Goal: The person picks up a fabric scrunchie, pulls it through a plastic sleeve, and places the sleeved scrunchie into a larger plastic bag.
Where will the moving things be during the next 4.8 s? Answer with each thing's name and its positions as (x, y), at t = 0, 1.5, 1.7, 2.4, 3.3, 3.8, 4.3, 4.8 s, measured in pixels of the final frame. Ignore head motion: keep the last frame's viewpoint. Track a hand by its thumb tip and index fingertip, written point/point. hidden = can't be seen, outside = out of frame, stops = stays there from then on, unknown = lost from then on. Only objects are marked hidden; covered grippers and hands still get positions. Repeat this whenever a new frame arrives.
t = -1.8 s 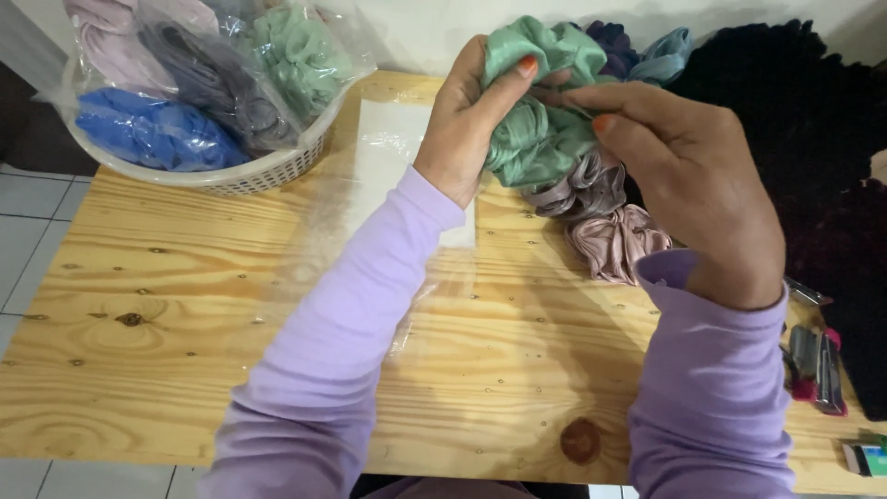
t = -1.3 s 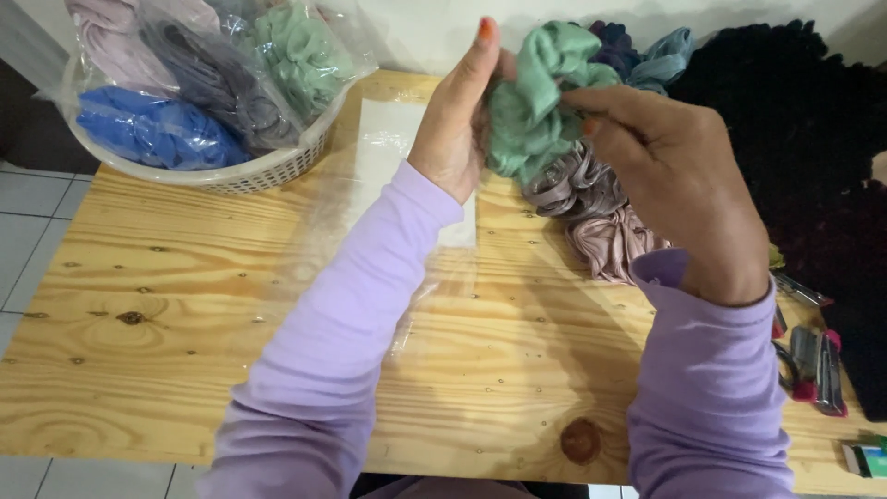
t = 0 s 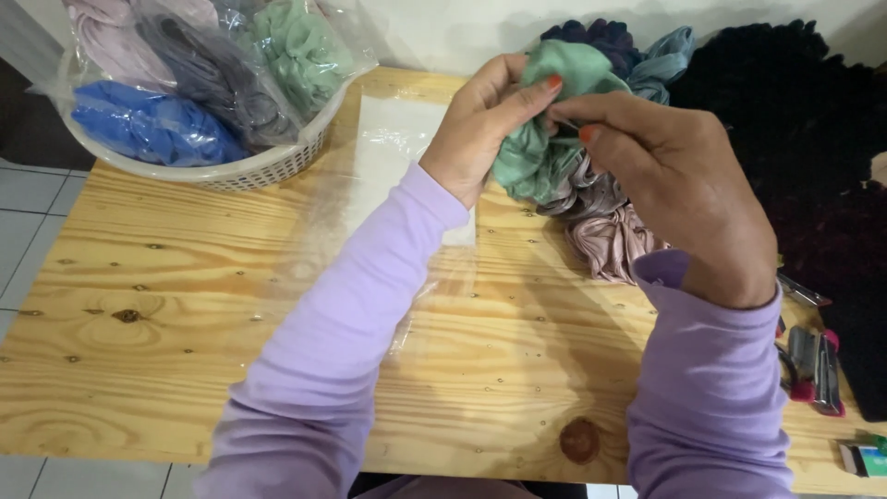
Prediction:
mint green satin scrunchie: (554, 118) (582, 62) (578, 69) (564, 108) (560, 120) (500, 109) (464, 196) (514, 216)
black thread snips: (565, 125) hidden hidden (653, 74) (620, 100) (586, 193) (536, 274) (565, 301)
left hand: (556, 88)/(549, 87) (541, 131)/(533, 122) (533, 128)/(555, 48) (498, 77)/(515, 62) (526, 85)/(483, 97) (468, 97)/(440, 66) (423, 128)/(446, 125) (493, 195)/(494, 142)
right hand: (598, 128)/(556, 108) (625, 111)/(588, 89) (635, 107)/(596, 89) (681, 87)/(634, 64) (639, 105)/(608, 75) (589, 205)/(578, 189) (531, 286)/(534, 271) (515, 229)/(511, 202)

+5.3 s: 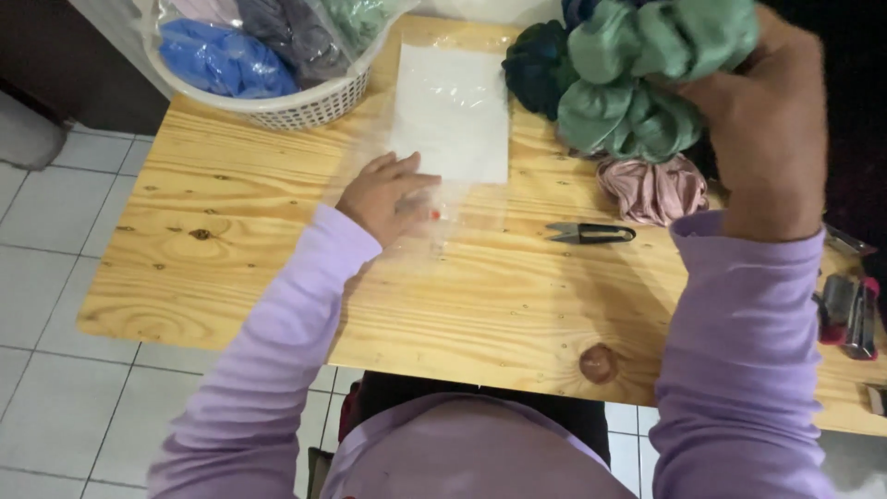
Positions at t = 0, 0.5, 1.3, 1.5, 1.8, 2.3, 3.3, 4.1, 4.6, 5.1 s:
mint green satin scrunchie: (651, 76) (673, 71) (672, 79) (677, 49) outside outside (676, 29) (726, 31) (710, 42) (671, 49)
clear plastic sleeve: (395, 208) (425, 106) outside outside outside (616, 14) (588, 49) (550, 94) (550, 102) (555, 113)
left hand: (430, 209)/(438, 182) (361, 73)/(385, 75) (526, 57)/(534, 58) (538, 24)/outside (569, 141)/outside (560, 28)/(507, 63) (529, 75)/outside (546, 34)/(546, 38) (511, 78)/(537, 82) (499, 87)/(544, 36)
right hand: (639, 72)/(664, 45) (671, 53)/(682, 29) (673, 77)/(682, 29) (682, 37)/(682, 34) outside outside (647, 50)/(679, 37) (713, 51)/outside (687, 33)/(752, 6) (718, 30)/(725, 7)

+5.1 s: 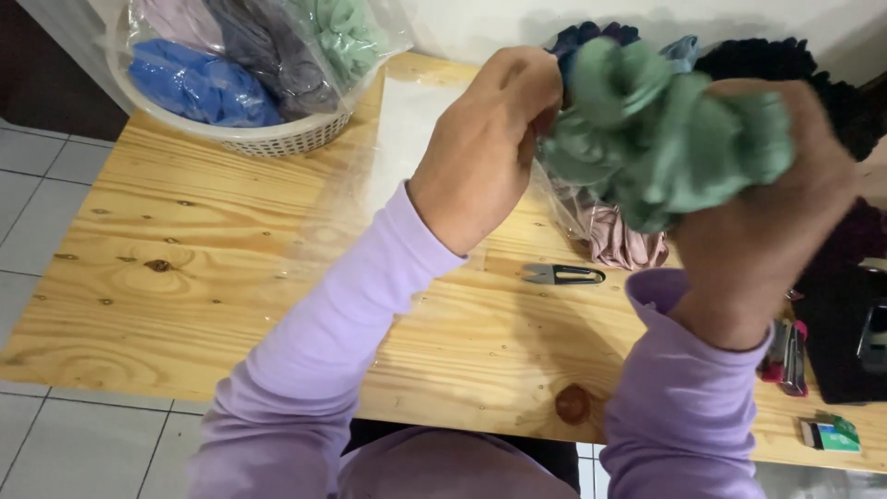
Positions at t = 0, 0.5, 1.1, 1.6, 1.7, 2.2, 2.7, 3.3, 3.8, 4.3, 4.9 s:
mint green satin scrunchie: (658, 132) (585, 140) (587, 161) (542, 109) (543, 105) (581, 62) (556, 139) (523, 122) (573, 73) (578, 53) (584, 69)
clear plastic sleeve: (575, 201) (591, 232) (548, 93) (546, 88) (558, 100) (618, 141) (598, 151) (570, 126) (597, 109) (613, 105) (612, 129)
left hand: (496, 146)/(546, 108) (522, 143)/(573, 92) (549, 165)/(629, 95) (574, 184)/(641, 114) (592, 199)/(651, 139) (657, 204)/(674, 116) (553, 142)/(551, 99) (492, 89)/(461, 105) (456, 91)/(528, 52) (508, 67)/(569, 56) (574, 97)/(578, 70)
right hand: (700, 120)/(708, 104) (624, 132)/(615, 111) (578, 138)/(594, 97) (557, 151)/(568, 164) (551, 148)/(563, 156) (543, 145)/(556, 116) (537, 134)/(549, 77) (578, 147)/(572, 148) (567, 155)/(594, 77) (542, 147)/(556, 70) (559, 144)/(603, 69)

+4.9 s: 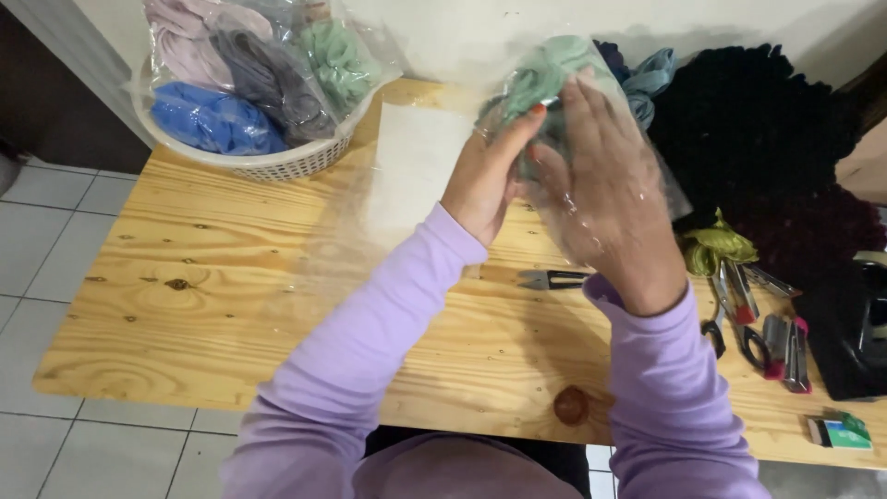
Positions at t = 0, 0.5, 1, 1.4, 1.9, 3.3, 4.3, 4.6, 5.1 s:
mint green satin scrunchie: (552, 86) (571, 92) (536, 93) (517, 59) (601, 68) (533, 170) (543, 191) (554, 176) (546, 150)
clear plastic sleeve: (582, 139) (596, 150) (553, 114) (539, 90) (626, 75) (558, 125) (552, 186) (563, 169) (556, 146)
left hand: (544, 111)/(550, 87) (559, 123)/(559, 82) (484, 83)/(504, 81) (443, 56)/(478, 36) (353, 29)/outside (526, 121)/(511, 126) (478, 145)/(483, 152) (470, 78)/(505, 74) (509, 140)/(508, 124)
right hand: (532, 155)/(570, 85) (520, 171)/(539, 101) (542, 219)/(541, 132) (611, 188)/(581, 89) (690, 83)/(689, 55) (622, 142)/(611, 75) (638, 168)/(614, 169) (635, 127)/(615, 157) (647, 143)/(620, 109)

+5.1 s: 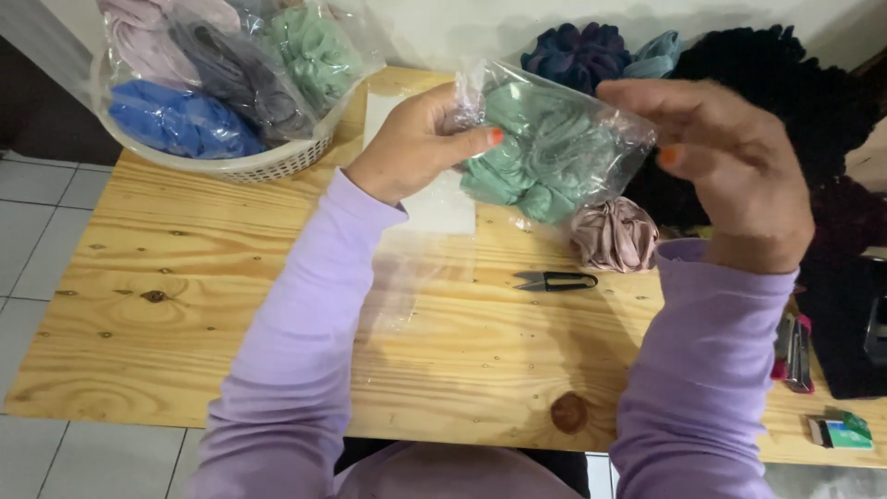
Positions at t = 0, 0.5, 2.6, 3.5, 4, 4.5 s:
mint green satin scrunchie: (541, 150) (545, 172) hidden outside hidden hidden
clear plastic sleeve: (552, 146) (549, 168) hidden outside hidden hidden
left hand: (501, 139)/(499, 120) (524, 175)/(522, 135) (175, 45)/outside (217, 27)/outside (191, 31)/(210, 15) unknown
right hand: (651, 146)/(622, 108) (570, 177)/(571, 161) (467, 185)/(451, 167) (329, 128)/(272, 124) (314, 132)/(266, 83) (354, 139)/(334, 80)

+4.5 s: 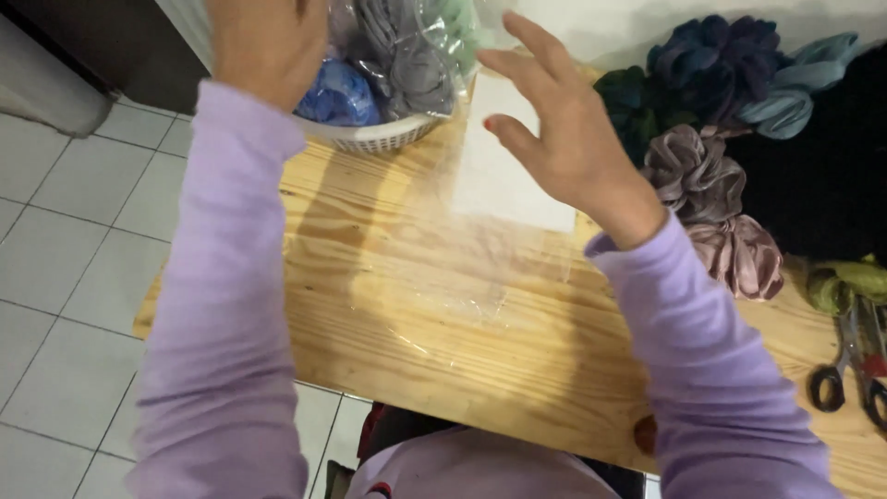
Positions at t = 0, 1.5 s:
clear plastic sleeve: (446, 270) (501, 233)
right hand: (487, 118)/(483, 54) (583, 205)/(559, 251)

